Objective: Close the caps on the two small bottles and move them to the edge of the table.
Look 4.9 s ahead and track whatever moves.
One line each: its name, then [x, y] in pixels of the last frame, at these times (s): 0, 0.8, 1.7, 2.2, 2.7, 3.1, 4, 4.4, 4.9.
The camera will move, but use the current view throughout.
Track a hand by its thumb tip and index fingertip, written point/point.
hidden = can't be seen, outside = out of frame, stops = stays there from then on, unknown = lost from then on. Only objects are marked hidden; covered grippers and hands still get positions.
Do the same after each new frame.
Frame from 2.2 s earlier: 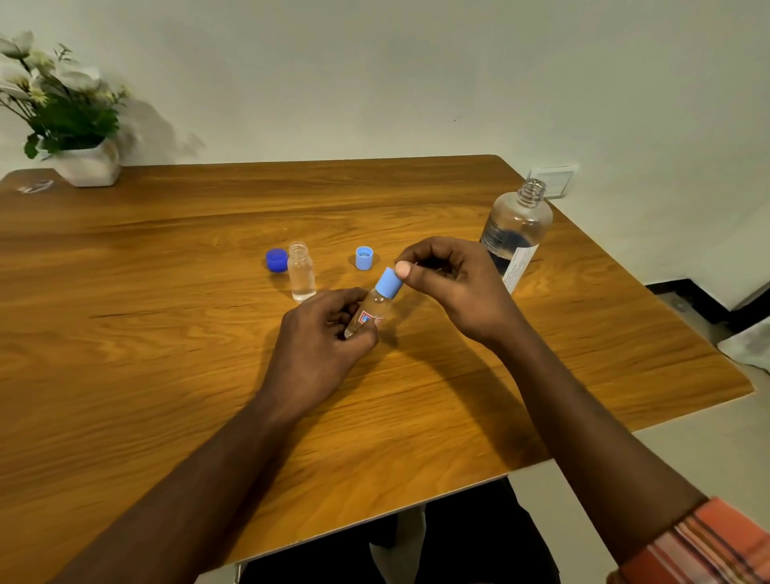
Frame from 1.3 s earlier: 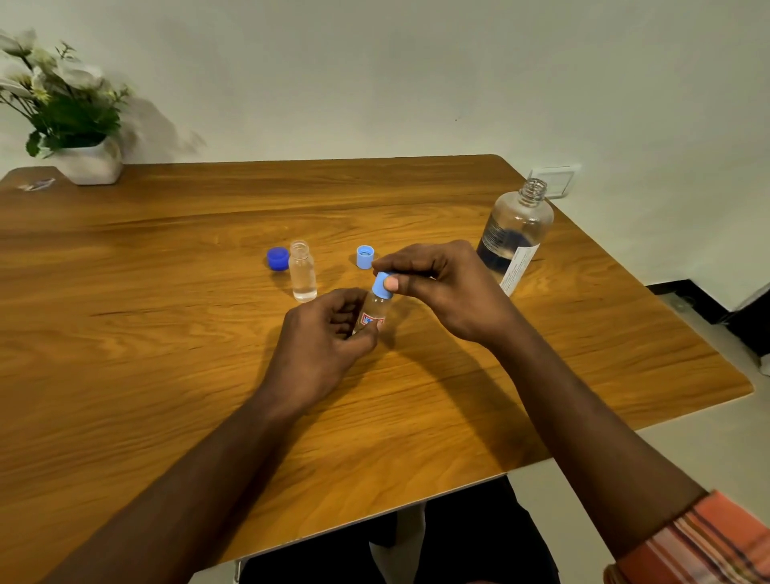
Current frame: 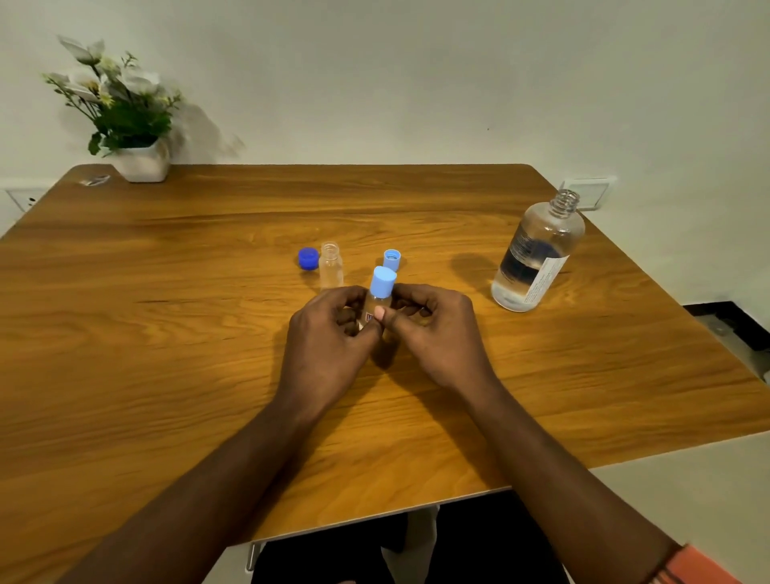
small clear bottle: [375, 308] [279, 300] stops
light blue cap: [383, 282] [274, 274] [266, 269] stops
small clear bottle: [331, 267] [331, 267] [331, 267] [331, 267] [331, 267] [338, 268] [382, 287] [383, 291] [388, 293]
light blue cap: [392, 259] [392, 259] [392, 259] [393, 259] [394, 260] [394, 264] [414, 255] [404, 258] [409, 253]
left hand: [378, 320]/[377, 293] [281, 311]/[274, 279] [359, 294]/[325, 256] [353, 292]/[317, 256] [350, 293]/[326, 260] [347, 280]/[332, 264] [392, 298]/[387, 268] [394, 301]/[389, 265] [396, 303]/[393, 270]
right hand: [377, 306]/[380, 284] [275, 299]/[284, 282] [399, 265]/[416, 244] [381, 264]/[402, 244] [381, 264]/[393, 253] [381, 268]/[394, 256] [413, 268]/[406, 225] [415, 258]/[393, 236] [397, 253]/[398, 238]

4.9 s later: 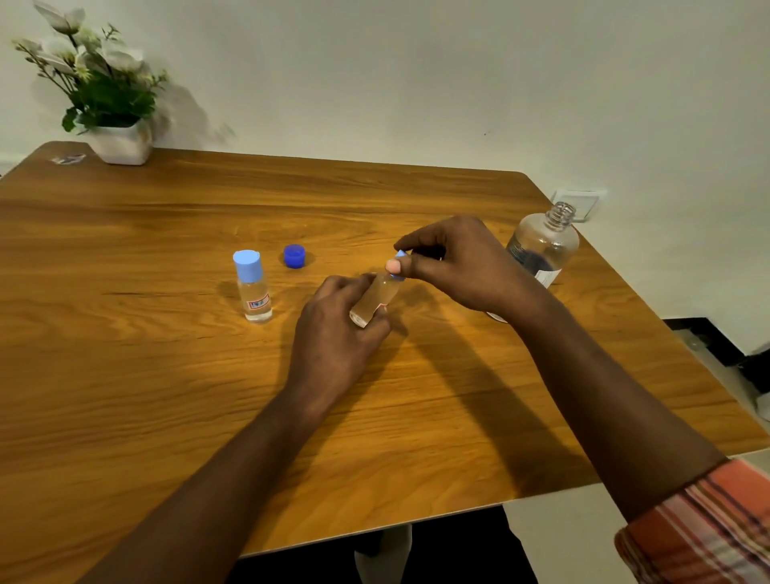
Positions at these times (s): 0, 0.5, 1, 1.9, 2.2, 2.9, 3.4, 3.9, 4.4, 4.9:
small clear bottle: [375, 299] [375, 300] [376, 299] [376, 300] [381, 301] [353, 298] [299, 297] stops
light blue cap: [399, 258] [398, 270] [400, 268] [398, 267] [396, 267] [363, 263] [299, 260] [295, 265] stops
dark blue cap: [294, 255] [294, 255] [294, 255] [294, 255] [294, 255] [294, 255] [294, 255] [294, 255] [294, 255] [327, 272]
left hand: [383, 308]/[382, 274] [386, 307]/[384, 271] [387, 308]/[387, 275] [386, 306]/[386, 272] [391, 310]/[392, 282] [356, 308]/[352, 277] [294, 328]/[285, 296] [302, 332]/[295, 303] [316, 330]/[307, 302] [327, 331]/[322, 307]
right hand: [387, 257]/[389, 242] [395, 249]/[393, 250] [399, 245]/[396, 240] [408, 267]/[388, 243] [399, 269]/[387, 244] [351, 304]/[351, 285] [289, 294]/[302, 276] [328, 303]/[323, 263] [300, 266]/[311, 235] [322, 284]/[332, 262]

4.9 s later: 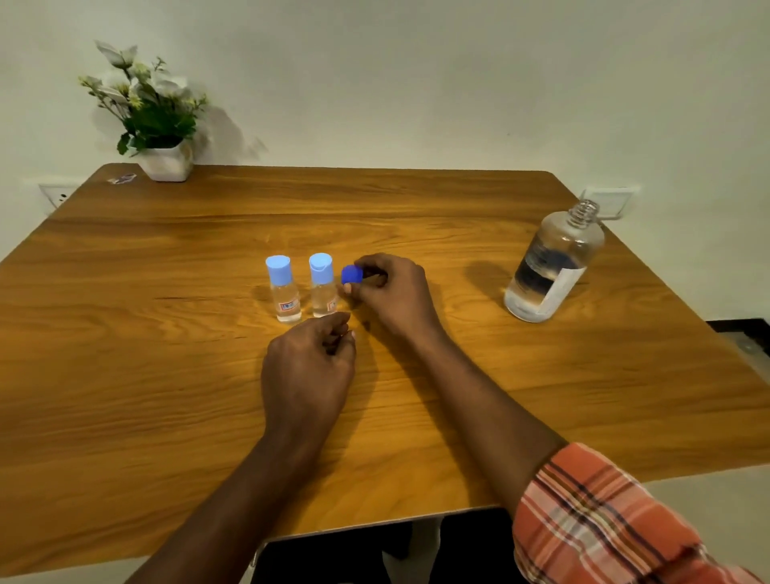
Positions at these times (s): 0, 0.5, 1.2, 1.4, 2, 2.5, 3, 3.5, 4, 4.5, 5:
dark blue cap: [351, 275] [465, 316] [614, 295] [629, 241] [591, 203] [583, 194] [583, 206] [588, 196] [583, 197] [582, 205] [589, 195]
left hand: [351, 330]/[347, 307] [421, 324]/[418, 303] [533, 305]/[500, 249] [557, 306]/[510, 240] [564, 304]/[538, 243] [564, 304]/[538, 244] [564, 305]/[536, 247] stops
right hand: [346, 286]/[356, 265] [458, 326]/[466, 301] [612, 297]/[614, 269] [626, 246]/[634, 208] [601, 208]/[577, 179] [566, 204]/[573, 191] [595, 210]/[570, 187] [552, 203]/[569, 184] [561, 206]/[583, 198] [590, 211]/[568, 184] [551, 201]/[600, 196]

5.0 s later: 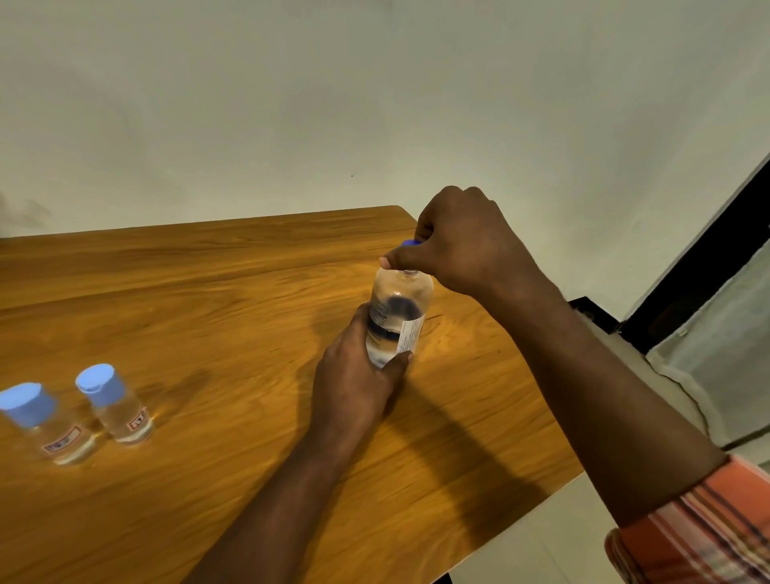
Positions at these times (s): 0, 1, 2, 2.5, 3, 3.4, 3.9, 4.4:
small clear bottle: [123, 417] [123, 417] [244, 339] [304, 260] [333, 213] [329, 202] stops
light blue cap: [101, 384] [101, 384] [242, 307] [309, 233] [337, 192] [329, 183] stops
left hand: [415, 352]/[381, 301] [144, 465]/[132, 431] [207, 366]/[183, 335] [271, 275]/[256, 255] [291, 224]/[282, 211] [302, 212]/[294, 204] [301, 213]/[294, 207] [279, 254]/[269, 239]
right hand: [376, 255]/[420, 245] [176, 420]/[169, 394] [230, 351]/[233, 343] [294, 263]/[297, 263] [329, 214]/[330, 216] [327, 209]/[326, 211] [323, 211]/[335, 210] [307, 253]/[329, 241]

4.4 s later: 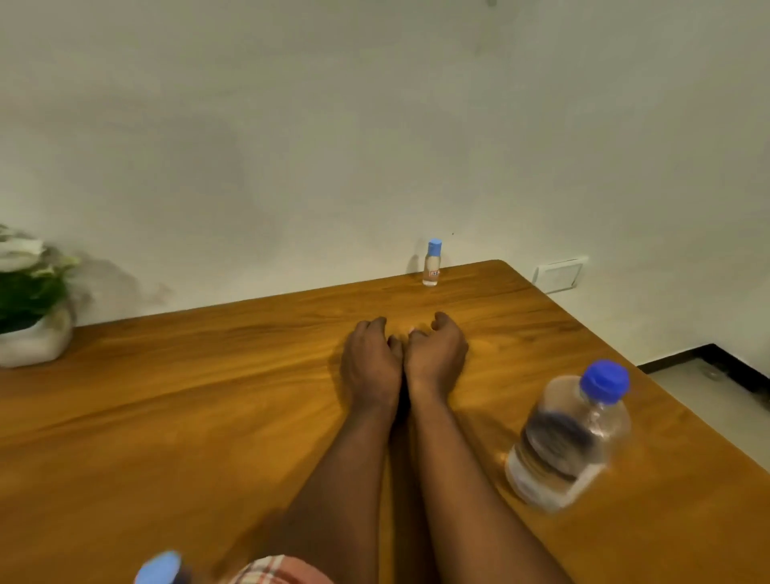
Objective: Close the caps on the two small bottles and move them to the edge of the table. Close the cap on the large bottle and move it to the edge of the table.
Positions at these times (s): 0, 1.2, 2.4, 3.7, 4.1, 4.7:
small clear bottle: hidden outside [408, 297] [410, 271] stops
light blue cap: [161, 570] [162, 574] [411, 274] [412, 249] stops
left hand: [392, 333]/[378, 314] outside [378, 306]/[366, 292] [380, 308]/[367, 295] [365, 413]/[352, 386] [473, 542]/[440, 488]
right hand: [419, 329]/[441, 313] outside [396, 297]/[403, 299] [396, 310]/[405, 304] [380, 404]/[396, 376] [483, 540]/[497, 490]

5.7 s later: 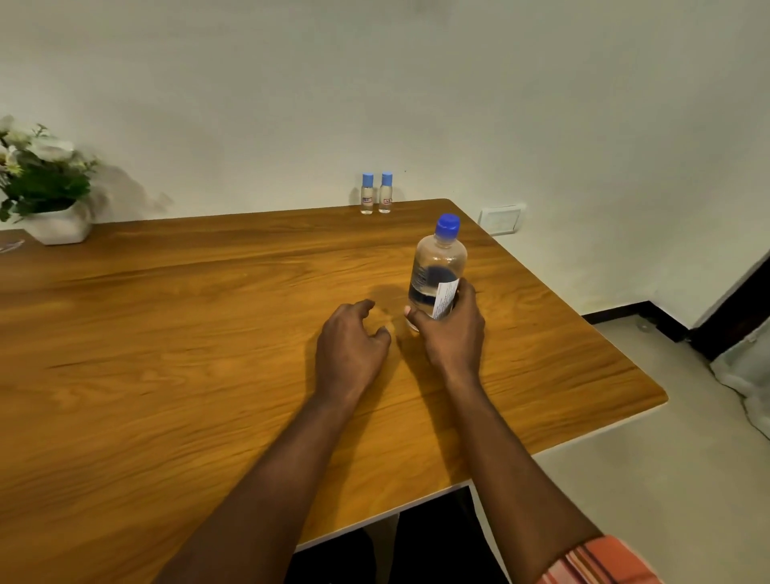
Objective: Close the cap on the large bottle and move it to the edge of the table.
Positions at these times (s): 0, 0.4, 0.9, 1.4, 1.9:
dark blue cap: [448, 226] [342, 218] [159, 190] [138, 157] [129, 143]
large clear labelled bottle: [436, 279] [341, 274] [181, 248] [155, 206] [146, 188]
left hand: [384, 324]/[367, 294] [297, 321]/[277, 293] [156, 302]/[133, 281] [134, 244]/[117, 231] [134, 225]/[128, 225]
right hand: [403, 305]/[446, 275] [311, 306]/[351, 270] [153, 282]/[201, 239] [133, 234]/[172, 209] [130, 217]/[163, 193]

